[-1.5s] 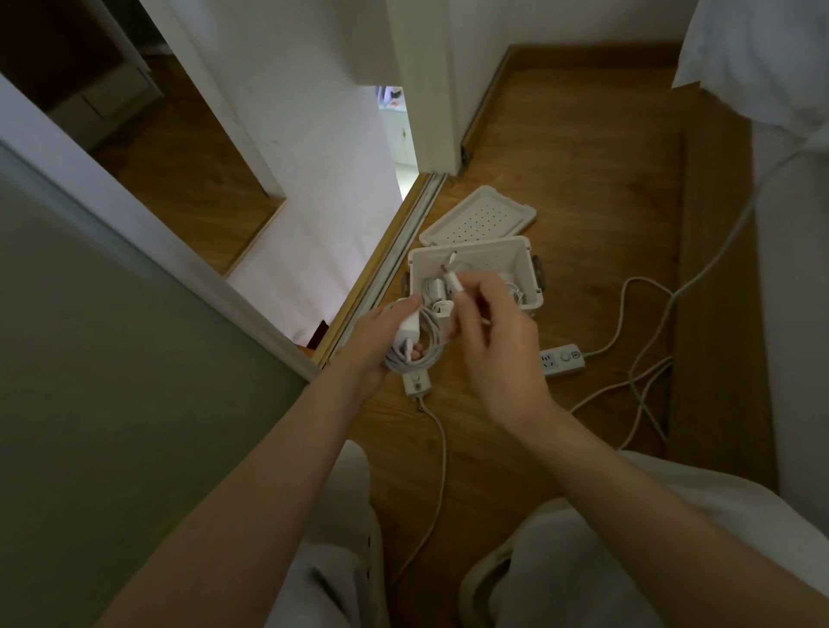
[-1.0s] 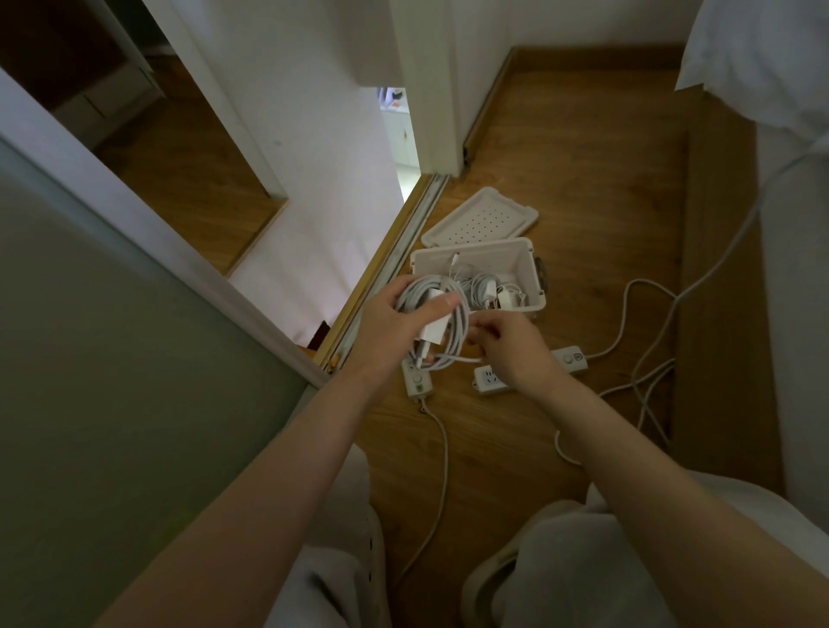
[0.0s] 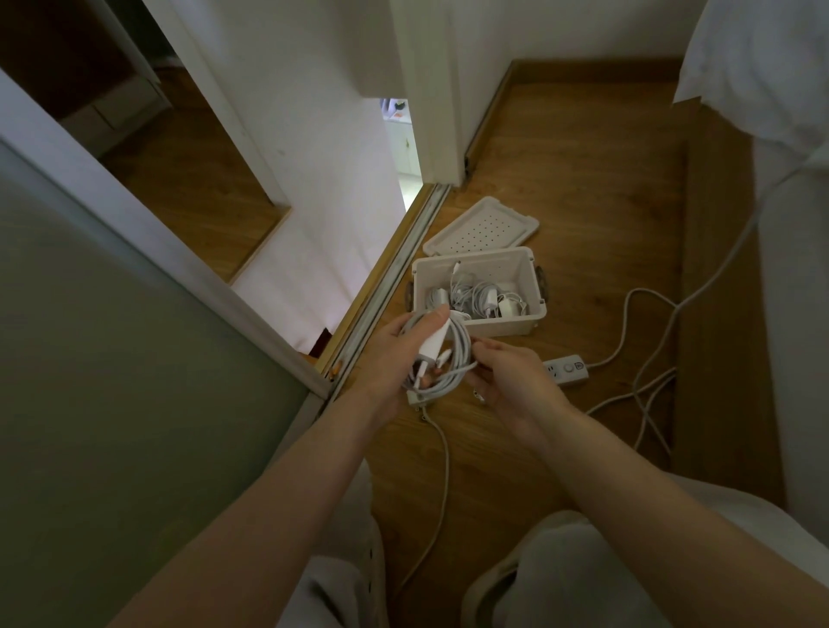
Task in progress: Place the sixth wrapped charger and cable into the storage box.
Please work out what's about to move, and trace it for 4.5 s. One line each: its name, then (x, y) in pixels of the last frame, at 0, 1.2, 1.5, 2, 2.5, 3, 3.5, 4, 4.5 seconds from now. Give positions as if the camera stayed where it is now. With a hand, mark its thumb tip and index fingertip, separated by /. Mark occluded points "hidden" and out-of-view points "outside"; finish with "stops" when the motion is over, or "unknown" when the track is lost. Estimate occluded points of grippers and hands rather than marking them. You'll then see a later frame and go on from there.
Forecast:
white charger with coiled cable: (437, 350) (427, 347) (428, 346) (430, 348) (439, 351) (475, 351) (452, 333) (467, 322) (480, 291)
left hand: (452, 308)/(456, 321) (435, 309)/(445, 327) (437, 304)/(451, 323) (436, 309)/(440, 326) (456, 296)/(463, 316) (512, 362)/(497, 317) (445, 299)/(438, 304) (456, 312)/(443, 299) (431, 327)/(439, 312)
right hand: (470, 347)/(450, 340) (445, 349)/(436, 346) (439, 348)/(418, 343) (418, 362)/(420, 365) (460, 329)/(452, 324) (482, 333)/(466, 340) (475, 294)/(456, 325) (475, 290)/(466, 305) (483, 269)/(485, 277)

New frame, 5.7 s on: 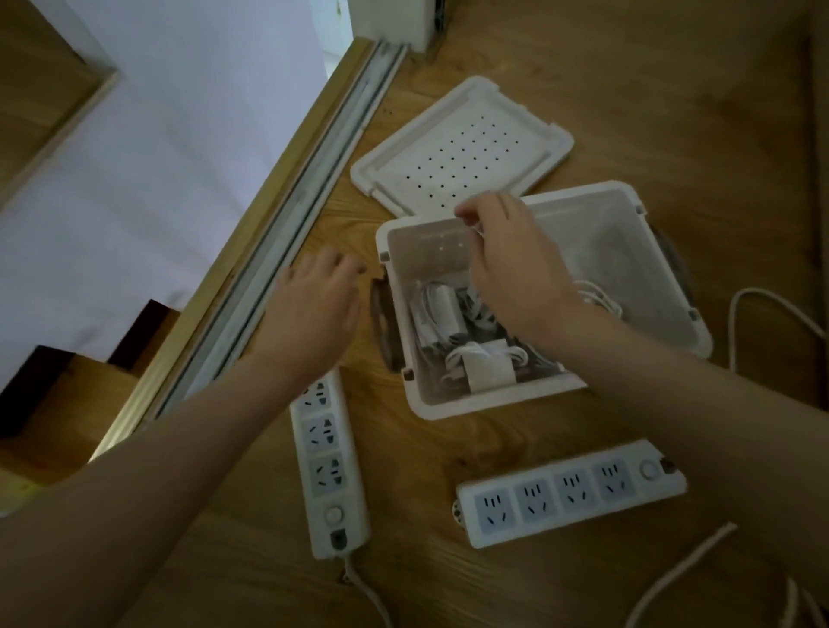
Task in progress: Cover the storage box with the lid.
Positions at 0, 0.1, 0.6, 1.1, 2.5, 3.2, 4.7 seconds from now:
white perforated lid: (462, 153) (462, 153) (457, 153) (454, 142) (494, 274) stops
white storage box with gray latches: (538, 304) (538, 304) (538, 304) (538, 304) (538, 304) (538, 304) (499, 298)
left hand: (355, 286)/(361, 264) (331, 286)/(337, 259) (338, 318)/(341, 258) (335, 314)/(338, 253) (390, 227)/(355, 225) (382, 263)/(382, 281) (362, 268)/(377, 273)
right hand: (472, 220)/(457, 204) (439, 192)/(426, 181) (399, 222)/(410, 217) (395, 182)/(399, 172) (537, 296)/(528, 250) (635, 278)/(644, 243) (457, 311)/(467, 255)

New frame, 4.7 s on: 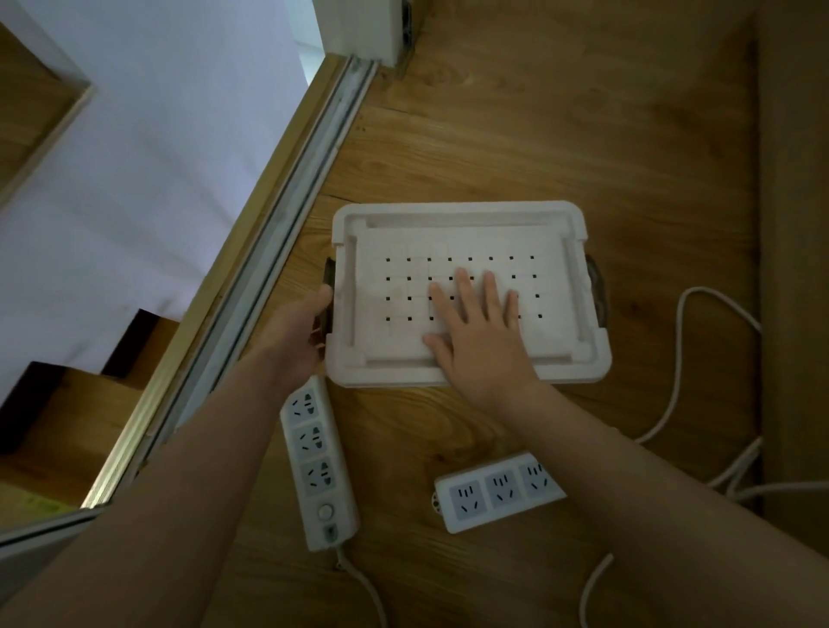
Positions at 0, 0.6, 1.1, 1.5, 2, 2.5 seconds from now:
left hand: (339, 292)/(354, 295) (353, 315)/(354, 302) (337, 301)/(349, 304) (361, 309)/(349, 297) (497, 338)/(506, 275) (506, 345)/(511, 286)
right hand: (427, 328)/(435, 276) (434, 334)/(433, 282) (430, 337)/(432, 286) (428, 336)/(432, 288) (528, 311)/(532, 269) (589, 333)/(598, 278)

